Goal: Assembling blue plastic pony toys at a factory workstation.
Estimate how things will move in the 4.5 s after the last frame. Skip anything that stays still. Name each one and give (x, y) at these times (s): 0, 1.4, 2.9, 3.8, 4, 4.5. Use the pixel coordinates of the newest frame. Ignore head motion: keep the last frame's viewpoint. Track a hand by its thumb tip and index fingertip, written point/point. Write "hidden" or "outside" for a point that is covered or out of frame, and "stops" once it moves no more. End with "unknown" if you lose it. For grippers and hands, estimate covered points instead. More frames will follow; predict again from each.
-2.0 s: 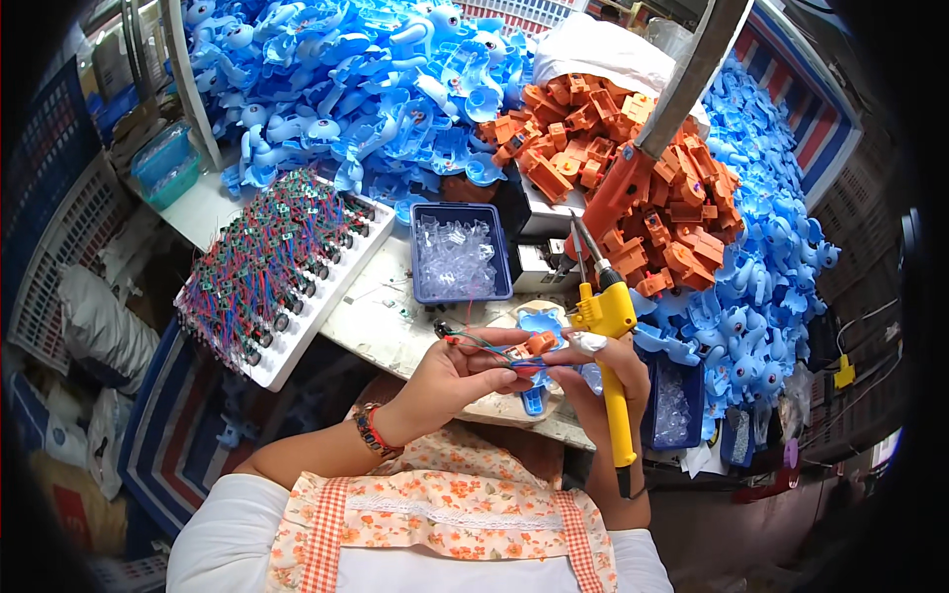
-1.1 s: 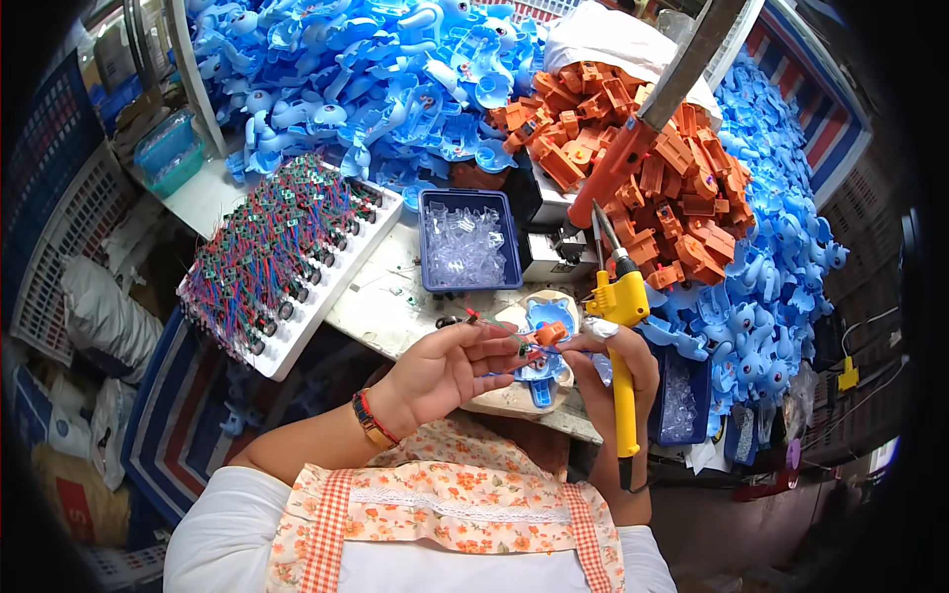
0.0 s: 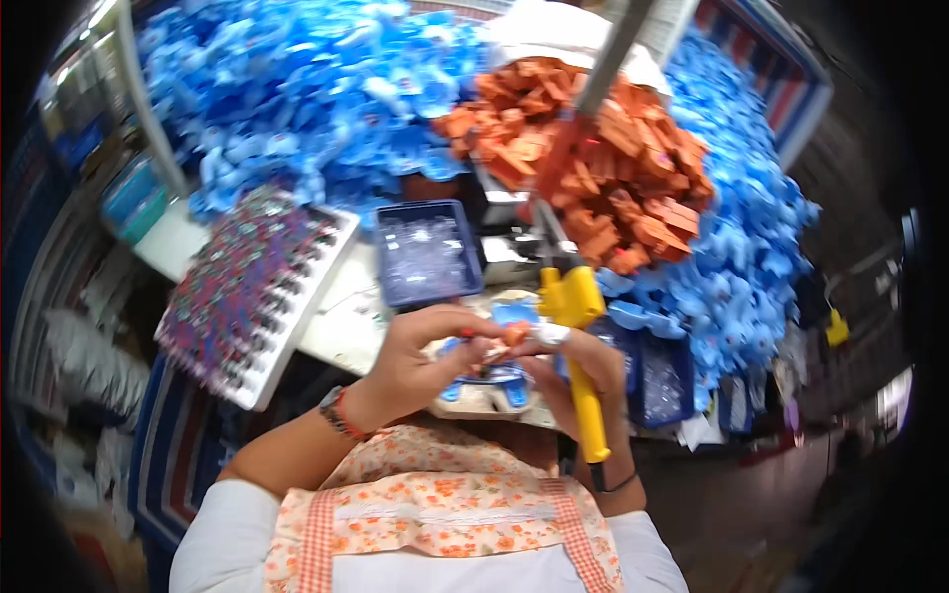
yellow soldering iron: (575, 326) (535, 328) hidden (802, 490) (796, 480) (788, 491)
small circuit board with wires and speaker: (489, 356) (444, 359) (317, 304) (336, 315) (340, 316) hidden
left hand: (477, 345)/(491, 330) (452, 358)/(441, 349) (322, 255)/(327, 249) (344, 271)/(348, 269) (347, 276)/(350, 276) (369, 291)/(368, 290)
right hand: (515, 360)/(519, 339) (488, 360)/(513, 321) unknown

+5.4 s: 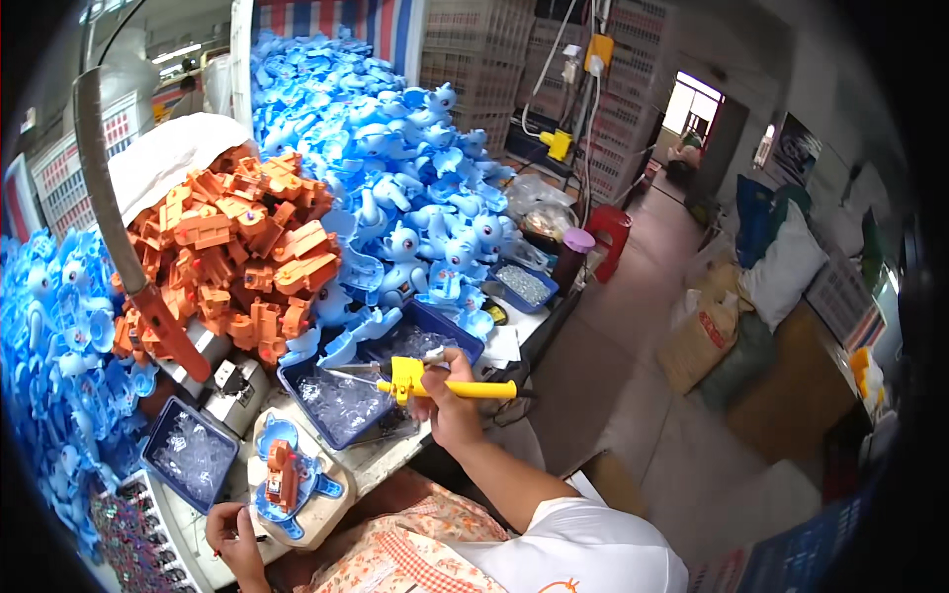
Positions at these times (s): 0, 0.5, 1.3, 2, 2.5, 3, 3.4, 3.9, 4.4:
yellow soldering iron: (430, 385) (427, 385) (389, 472) (346, 519) (347, 519) (348, 520) (346, 520) (360, 512) (362, 511)
small circuit board with wires and speaker: hidden (239, 542) (269, 528) (281, 523) stops
left hand: (242, 511)/(240, 512) (228, 513)/(224, 517) (282, 512)/(275, 513) (287, 508)/(282, 509) stops
right hand: (424, 373)/(430, 361) (431, 365)/(427, 364) (388, 481)/(392, 441) (350, 531)/(329, 512) (351, 531)/(337, 514) (356, 530)/(333, 507) (350, 530)/(334, 514) (365, 521)/(351, 498) (368, 522)/(352, 498)

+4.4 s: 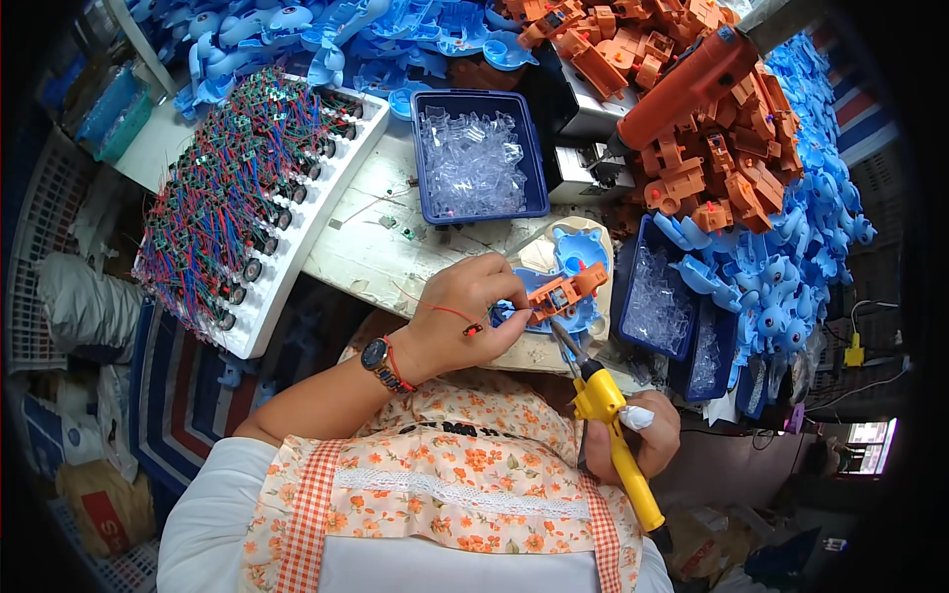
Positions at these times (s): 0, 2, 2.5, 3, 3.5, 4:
yellow soldering iron: (611, 421) (636, 389) (635, 385) (629, 382) (632, 384) (656, 396)
small circuit board with wires and speaker: (498, 313) (503, 307) (505, 305) (509, 307) (511, 307) (468, 299)
left hand: (519, 312)/(513, 306) (529, 301)/(525, 295) (529, 301)/(522, 295) (528, 303)/(522, 295) (529, 302)/(523, 294) (494, 325)/(509, 259)
right hand: (589, 427)/(632, 409) (626, 390)/(663, 368) (621, 386)/(659, 365) (606, 379)/(651, 361) (612, 380)/(655, 364) (650, 399)/(682, 376)

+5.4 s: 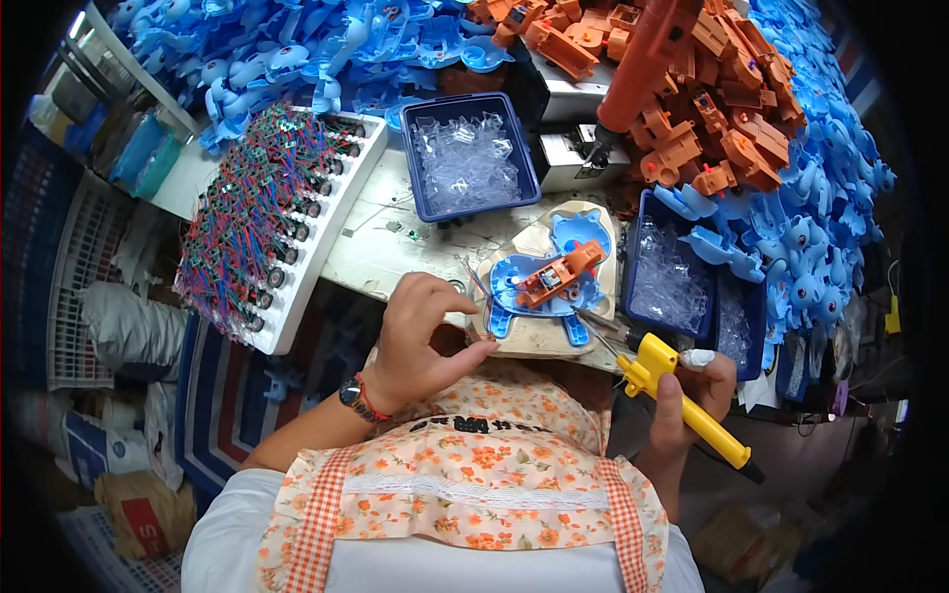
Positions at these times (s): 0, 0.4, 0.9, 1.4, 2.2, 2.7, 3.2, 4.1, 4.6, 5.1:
yellow soldering iron: (664, 385) (664, 388) (644, 381) (634, 377) (635, 375) (643, 383) (666, 374) (680, 407) (692, 380) (670, 388)
small circuit board with wires and speaker: (474, 294) (475, 300) hidden hidden hidden hidden (453, 292) (474, 302) hidden hidden
left hand: (487, 340)/(469, 308) (482, 324)/(483, 314) (517, 299)/(523, 290) (522, 302)/(524, 293) (516, 303)/(527, 291) (521, 306)/(524, 291) (438, 343)/(441, 326) (518, 317)/(518, 306) (547, 291)/(543, 278) (533, 309)/(540, 299)
right hand: (659, 380)/(694, 360) (656, 385)/(690, 364) (631, 381)/(668, 361) (617, 379)/(657, 359) (613, 379)/(658, 361) (620, 385)/(659, 363) (636, 370)/(682, 354) (667, 405)/(701, 394) (678, 384)/(713, 368) (653, 391)/(694, 371)

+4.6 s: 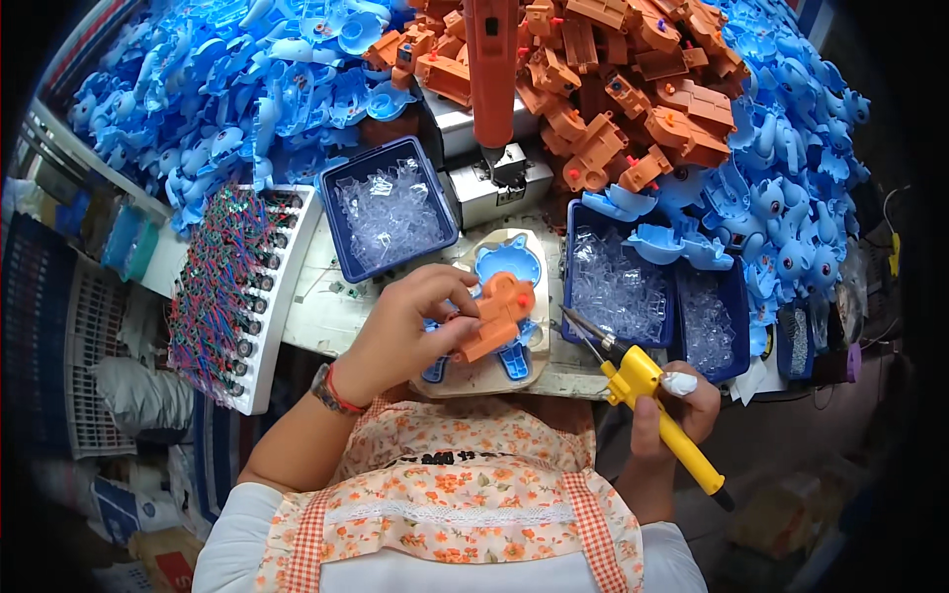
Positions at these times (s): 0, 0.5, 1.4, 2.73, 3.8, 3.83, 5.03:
yellow soldering iron: (648, 397) (611, 411) (577, 423) (570, 424) (576, 425) (576, 425) (653, 424)
left hand: (473, 328)/(467, 317) (463, 348)/(464, 339) (481, 345)/(472, 343) (479, 343)/(472, 345) stops
right hand: (631, 404)/(672, 381) (597, 418)/(642, 392) (568, 423)/(611, 407) (565, 430)/(605, 411) (567, 427)/(611, 409) (566, 426)/(610, 409) (651, 430)/(690, 403)

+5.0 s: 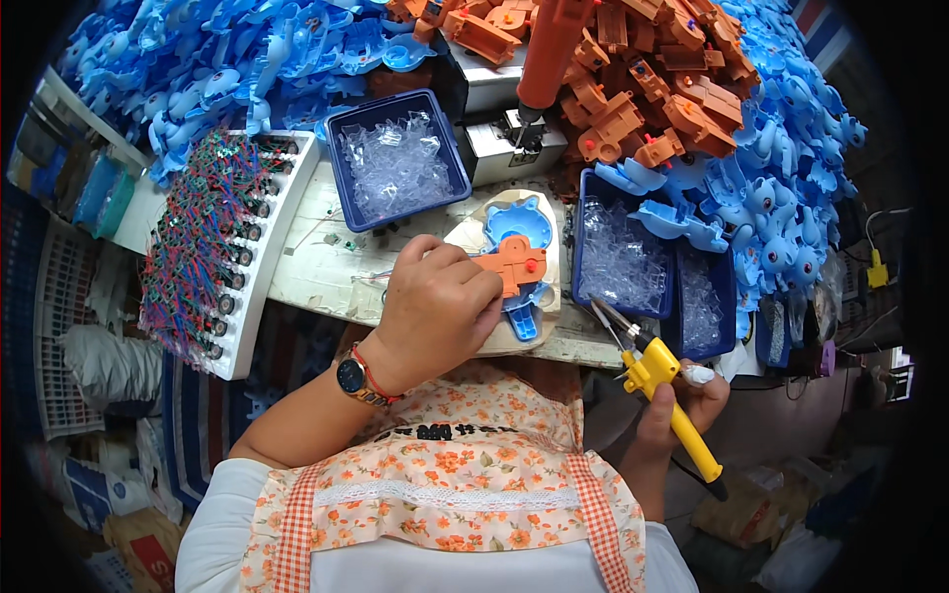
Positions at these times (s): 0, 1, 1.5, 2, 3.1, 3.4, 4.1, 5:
yellow soldering iron: (663, 388) (792, 398) (773, 355) (778, 348) stops
small circuit board with wires and speaker: (378, 285) (395, 286) (404, 286) (390, 282) (408, 321) (420, 268) (392, 283) (391, 283)
orange plastic gearbox: (507, 267) (500, 269) (495, 271) (495, 271) (442, 355) (421, 268) (449, 324) (470, 326)
left hand: (494, 296)/(487, 297) (463, 294)/(477, 289) (384, 287)/(397, 268) (367, 281)/(367, 259) (396, 316)/(420, 310) (416, 324)/(453, 309) (378, 266)/(402, 255) (373, 247)/(390, 245)
right hand: (657, 396)/(692, 372) (802, 378)/(807, 384) (765, 341)/(782, 347) (624, 327)/(634, 287) (459, 373)/(454, 297) (490, 291)/(419, 226) (499, 349)/(476, 327) unknown

